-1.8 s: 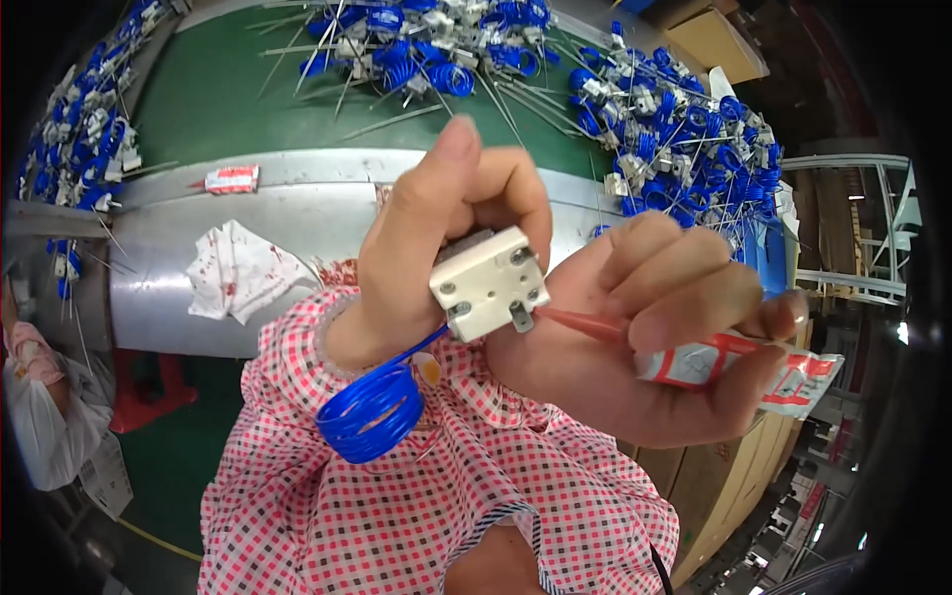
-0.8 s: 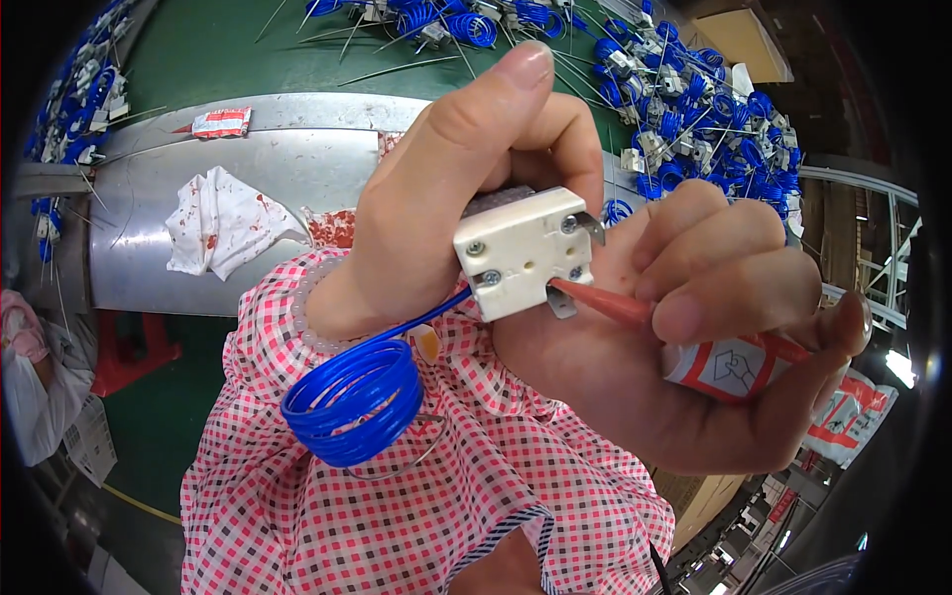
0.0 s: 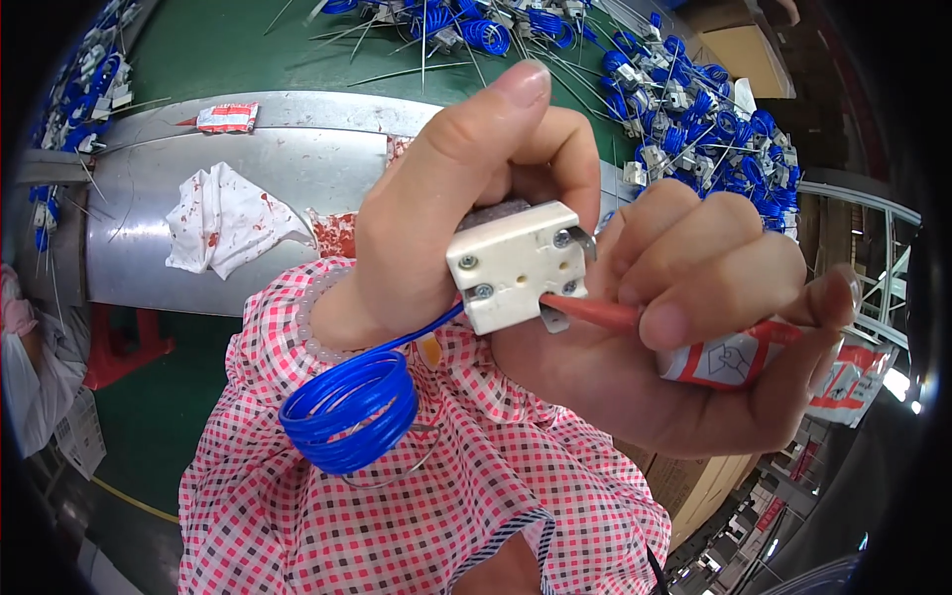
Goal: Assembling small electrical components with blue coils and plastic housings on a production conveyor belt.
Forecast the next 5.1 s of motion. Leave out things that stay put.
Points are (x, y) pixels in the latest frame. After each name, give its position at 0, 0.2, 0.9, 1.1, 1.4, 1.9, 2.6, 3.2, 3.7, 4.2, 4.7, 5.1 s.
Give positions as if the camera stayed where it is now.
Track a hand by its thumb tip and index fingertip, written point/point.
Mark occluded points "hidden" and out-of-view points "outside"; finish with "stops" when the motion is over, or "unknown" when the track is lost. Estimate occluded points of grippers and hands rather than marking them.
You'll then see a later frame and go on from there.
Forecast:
red and white glue tube: (739, 357) (738, 333) (751, 192) (735, 204) (757, 289) (750, 323) (760, 310) (764, 325) (762, 312) (770, 301) (773, 323) (769, 342)
white thermostat with blue coil: (518, 266) (515, 267) (444, 205) (477, 149) outside (734, 34) hidden hidden hidden hidden hidden hidden
white thermostat with blue coil: hidden hidden hidden hidden hidden hidden hidden outside (302, 11) (301, 119) (247, 107) (298, 120)
left hand: (501, 41)/(561, 215) (506, 49)/(571, 233) (433, 50)/(503, 170) (467, 45)/(506, 128) outside (727, 34)/(727, 29) outside outside outside (294, 136)/(313, 84) (249, 113)/(243, 75) (178, 149)/(335, 37)
right hand: (801, 386)/(863, 219) (819, 373)/(863, 172) (712, 161)/(707, 82) (740, 190)/(740, 154) (768, 280)/(771, 266) (758, 317)/(757, 305) (775, 304)/(768, 290) (777, 316)/(771, 301) (779, 294)/(768, 284) (786, 282)/(775, 272) (790, 301)/(782, 290) (800, 337)/(807, 305)

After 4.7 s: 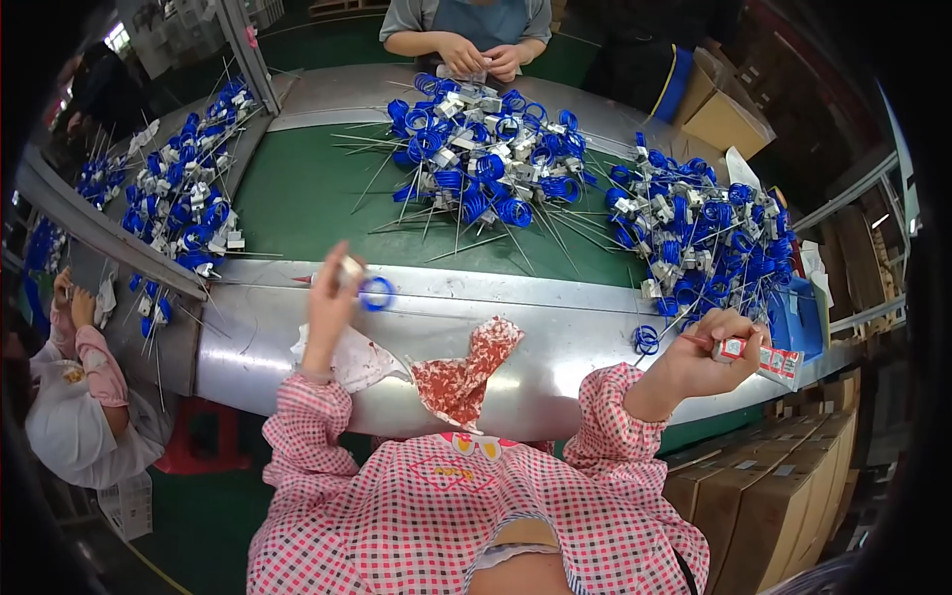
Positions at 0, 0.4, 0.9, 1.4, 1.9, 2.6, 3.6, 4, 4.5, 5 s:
red and white glue tube: (753, 354) (716, 363) (672, 409) (662, 413) (653, 412) (650, 385) (754, 292) (769, 337) (774, 354) (768, 317)
white thermostat with blue coil: (351, 274) (414, 295) (544, 373) (554, 380) (554, 377) (544, 363) (134, 57) (628, 4) (672, 168) hidden
left hand: (354, 278)/(344, 248) (342, 303)/(427, 245) (460, 324)/(582, 354) (492, 321)/(595, 364) (493, 316)/(592, 359) (470, 303)/(582, 331) (176, 36)/(190, 16) outside (670, 171)/(673, 167) (467, 94)/(478, 84)
right hand: (761, 331)/(752, 326) (741, 349)/(734, 326) (729, 409)/(708, 371) (715, 414)/(685, 370) (689, 425)/(693, 362) (701, 390)/(687, 336) (767, 281)/(766, 268) (774, 326)/(772, 316) (782, 342)/(779, 331) (770, 299)/(764, 289)

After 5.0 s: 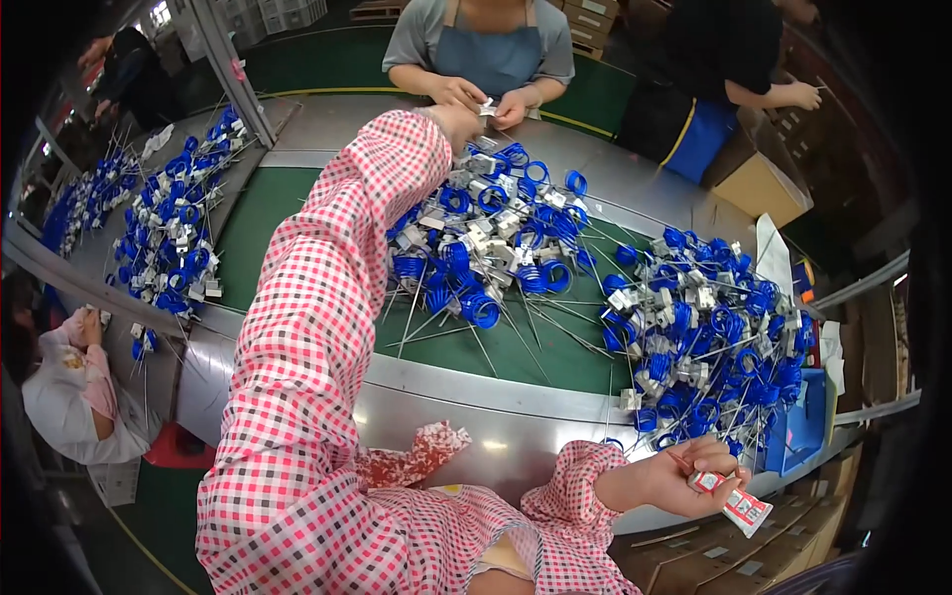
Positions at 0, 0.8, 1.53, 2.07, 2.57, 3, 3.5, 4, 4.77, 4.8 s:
red and white glue tube: (729, 497) (712, 507) outside (670, 575) (679, 480) outside outside outside outside outside
white thermostat with stretched blue coil: hidden (211, 116) (384, 494) (105, 405) (483, 516) (396, 524) (386, 554) (389, 571) (373, 565) (374, 561)
left hand: (460, 148)/(475, 136) (217, 118)/(213, 101) (314, 443)/(433, 478) (95, 388)/(88, 338) (515, 461)/(551, 510) (361, 440)/(452, 512) (353, 468)/(437, 539) (341, 486)/(433, 561) (348, 529)/(429, 565) (353, 521)/(430, 561)
right hand: (740, 479)/(740, 461) (725, 476)/(725, 469) outside (691, 562)/(704, 537) (711, 460)/(705, 444) outside outside outside outside outside

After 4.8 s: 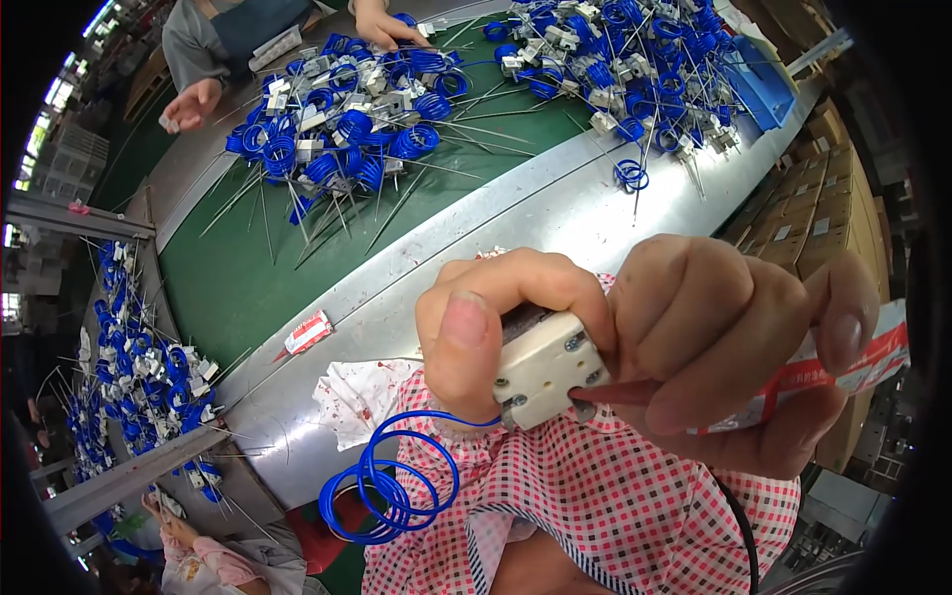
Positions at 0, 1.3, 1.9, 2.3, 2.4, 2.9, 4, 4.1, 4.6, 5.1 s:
red and white glue tube: (773, 387) (819, 234) (807, 199) (817, 201) (815, 195) (816, 189) (758, 128) (751, 129) (706, 243) (658, 332)
white thermostat with stretched blue coil: (547, 369) outside outside hidden hidden hidden hidden hidden hidden hidden
white thermostat with loose blue coil: hidden hidden hidden hidden hidden (324, 128) (199, 343) (226, 356) (461, 349) (528, 381)
left hand: (464, 298)/(599, 324) outside (528, 11)/(520, 11) (328, 113)/(329, 103) (327, 154)/(332, 130) (323, 160)/(333, 132) (194, 380)/(195, 333) (221, 378)/(227, 322) (462, 365)/(463, 296) (565, 389)/(550, 353)
right hand: (830, 438)/(846, 333) (830, 223)/(823, 221) (825, 201)/(814, 195) (825, 186)/(816, 185) (823, 177)/(812, 177) (822, 171)/(811, 167) (757, 96)/(738, 102) (751, 96)/(729, 88) (735, 209)/(700, 163) (684, 298)/(645, 271)

